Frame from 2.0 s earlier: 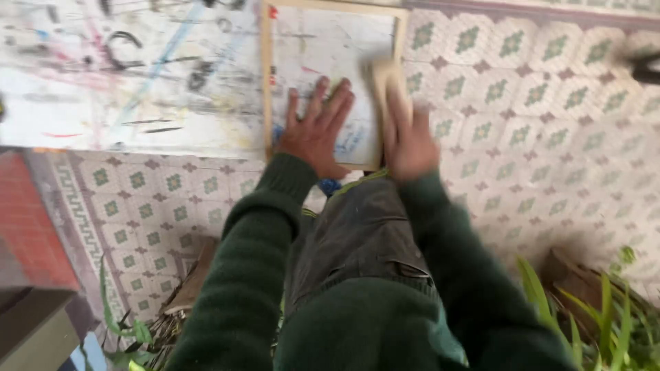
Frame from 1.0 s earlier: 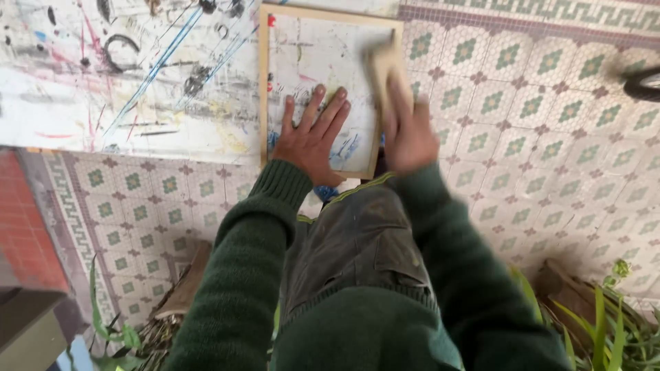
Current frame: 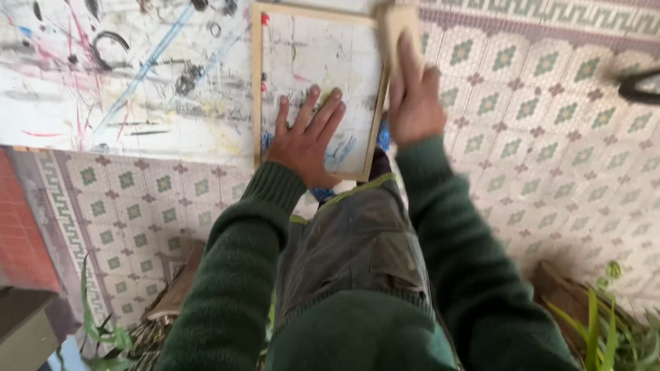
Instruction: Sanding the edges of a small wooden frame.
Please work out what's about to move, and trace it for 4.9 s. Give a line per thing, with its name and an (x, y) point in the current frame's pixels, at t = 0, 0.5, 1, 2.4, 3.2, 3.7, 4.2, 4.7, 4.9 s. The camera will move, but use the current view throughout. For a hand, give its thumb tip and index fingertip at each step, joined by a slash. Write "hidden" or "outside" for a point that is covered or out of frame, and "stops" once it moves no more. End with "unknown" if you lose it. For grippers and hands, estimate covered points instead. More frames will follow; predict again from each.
wooden sanding block: (403, 52) (394, 46) (394, 34) (395, 81) (378, 158) (381, 151) (377, 162) (378, 170) (403, 45)
right hand: (396, 76)/(408, 42) (384, 81)/(395, 45) (391, 58)/(410, 21) (396, 86)/(411, 50) (384, 151)/(387, 122) (395, 140)/(387, 108) (391, 152)/(385, 123) (391, 151)/(391, 123) (409, 53)/(420, 20)

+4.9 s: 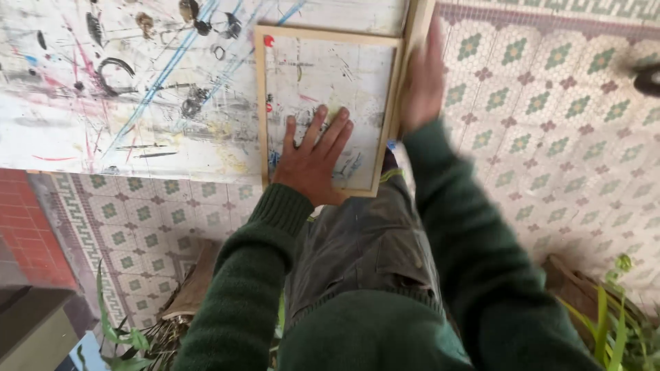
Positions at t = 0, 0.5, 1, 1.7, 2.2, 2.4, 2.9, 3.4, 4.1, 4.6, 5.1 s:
small wooden frame: (326, 111) (324, 108) (327, 104) (323, 97) (317, 104) (313, 104) (315, 100) (292, 112) (313, 140) (280, 127) (313, 128)
wooden sanding block: (415, 46) (409, 47) (416, 41) (387, 205) (379, 201) (411, 50) (420, 9) (446, 226) (371, 311) (393, 299) (422, 200)
left hand: (347, 200)/(347, 123) (342, 196)/(345, 120) (351, 192)/(348, 116) (352, 186)/(345, 107) (348, 193)/(341, 113) (342, 198)/(337, 114) (341, 193)/(338, 109) (324, 211)/(320, 118) (281, 201)/(279, 195) (293, 195)/(291, 191) (342, 202)/(350, 117)
right hand: (422, 56)/(434, 18) (411, 55)/(426, 15) (404, 62)/(425, 20) (383, 215)/(382, 188) (383, 189)/(389, 161) (424, 50)/(430, 12) (434, 29)/outside (477, 235)/(462, 198) (398, 323)/(406, 285) (419, 303)/(420, 265) (437, 194)/(437, 160)

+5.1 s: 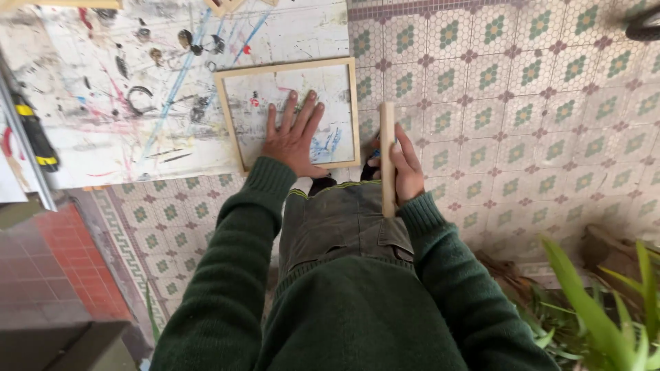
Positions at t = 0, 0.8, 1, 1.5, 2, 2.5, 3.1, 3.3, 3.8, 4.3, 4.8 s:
wooden sanding block: (388, 160) (360, 98) (360, 159) (363, 165) (361, 120) (362, 74) (359, 138) (362, 100) (360, 56) (360, 66) (364, 113)
right hand: (396, 150)/(394, 127) (361, 93)/(359, 65) (359, 139)/(359, 118) (368, 149)/(367, 128) (365, 116)/(370, 91) (364, 71)/(369, 47) (361, 108)/(371, 84) (364, 93)/(372, 70) (366, 53)/(370, 24) (365, 65)/(369, 34) (365, 105)/(374, 78)

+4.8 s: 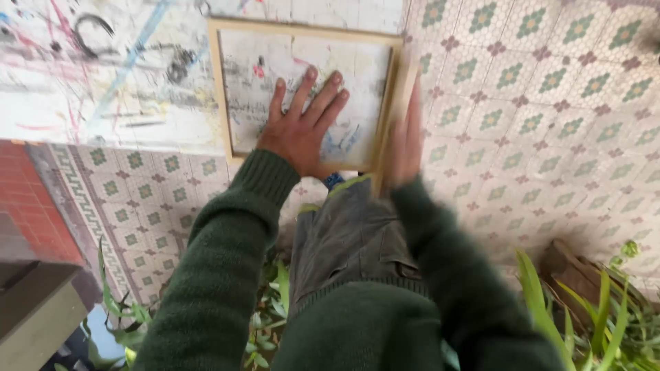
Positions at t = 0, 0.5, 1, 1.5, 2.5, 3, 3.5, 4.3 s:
small wooden frame: (304, 98) (299, 95) (305, 101) (303, 92) (298, 86) (298, 85) (299, 91) (300, 78)
wooden sanding block: (395, 124) (380, 170) (389, 145) (407, 62) (402, 42) (387, 115) (385, 183) (395, 97)
left hand: (333, 173)/(340, 95) (335, 178)/(340, 88) (337, 166)/(342, 87) (336, 172)/(342, 88) (329, 174)/(340, 84) (329, 169)/(341, 77) stops
right hand: (401, 116)/(416, 78) (389, 145)/(400, 111) (396, 136)/(408, 98) (415, 66)/(427, 25) (394, 62)/(415, 20) (386, 135)/(388, 104) (382, 182)/(386, 155) (389, 124)/(395, 87)

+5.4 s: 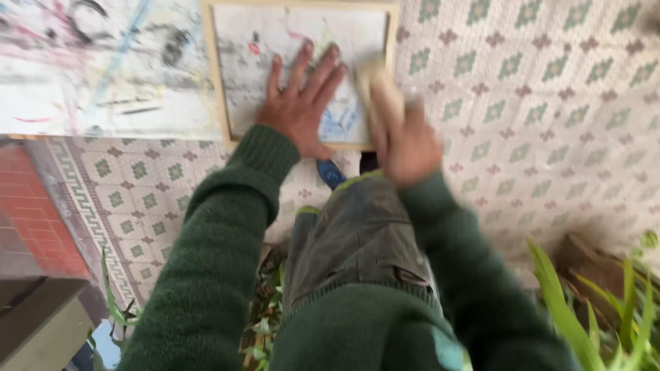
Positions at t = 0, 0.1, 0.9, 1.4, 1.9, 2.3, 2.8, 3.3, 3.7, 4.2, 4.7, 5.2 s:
small wooden frame: (302, 74) (294, 75) (297, 73) (300, 83) (304, 74) (302, 80) (298, 75) (289, 83) (294, 73) (293, 94) (296, 94) (301, 94)
wooden sanding block: (384, 103) (389, 33) (394, 54) (400, 30) (400, 73) (403, 50) (394, 62) (378, 116) (398, 43) (378, 145) (380, 158) (398, 110)
left hand: (324, 161)/(336, 67) (326, 158)/(338, 65) (327, 161)/(339, 69) (329, 161)/(340, 68) (327, 163)/(342, 73) (330, 168)/(340, 75) (327, 166)/(338, 76) (331, 167)/(334, 76) (327, 165)/(332, 78) (329, 169)/(334, 84) stops
right hand: (376, 124)/(381, 89) (375, 62)/(383, 19) (387, 72)/(396, 31) (389, 61)/(403, 13) (389, 92)/(405, 55) (389, 68)/(409, 24) (388, 84)/(402, 46) (385, 118)/(395, 81) (403, 58)/(412, 13) (398, 127)/(398, 96) (398, 140)/(386, 111) (416, 95)/(399, 78)

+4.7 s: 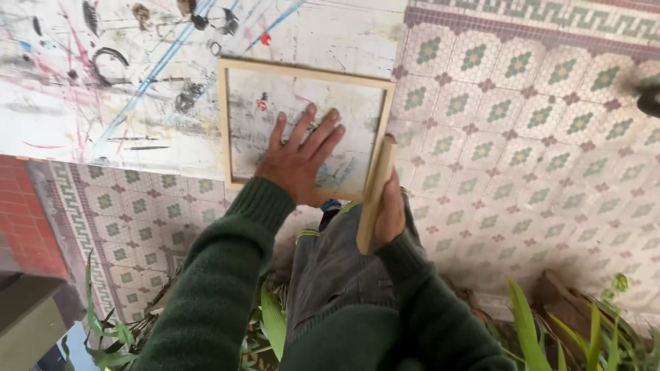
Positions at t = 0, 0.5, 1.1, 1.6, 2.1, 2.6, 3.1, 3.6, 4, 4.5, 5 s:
small wooden frame: (302, 131) (307, 131) (307, 130) (306, 119) (303, 127) (302, 125) (300, 121) (300, 129) (278, 120) (355, 143) (321, 115)
wooden sanding block: (376, 195) (397, 148) (415, 86) (394, 130) (382, 193) (375, 198) (379, 142) (392, 280) (395, 320) (390, 311) (393, 301)
left hand: (334, 201)/(340, 124) (331, 197)/(342, 124) (332, 200)/(342, 122) (334, 199)/(343, 121) (331, 199)/(345, 123) (335, 194)/(339, 120) (325, 199)/(338, 119) (320, 205)/(335, 125) (198, 150)/(204, 142) (322, 212)/(320, 207) (323, 191)/(328, 185)
right hand: (395, 181)/(385, 150) (415, 138)/(401, 117) (430, 85)/(408, 63) (405, 128)/(414, 91) (387, 182)/(395, 151) (378, 182)/(380, 151) (374, 149)/(391, 123) (379, 287)/(396, 266) (387, 323)/(411, 306) (384, 316)/(406, 296) (388, 310)/(408, 286)

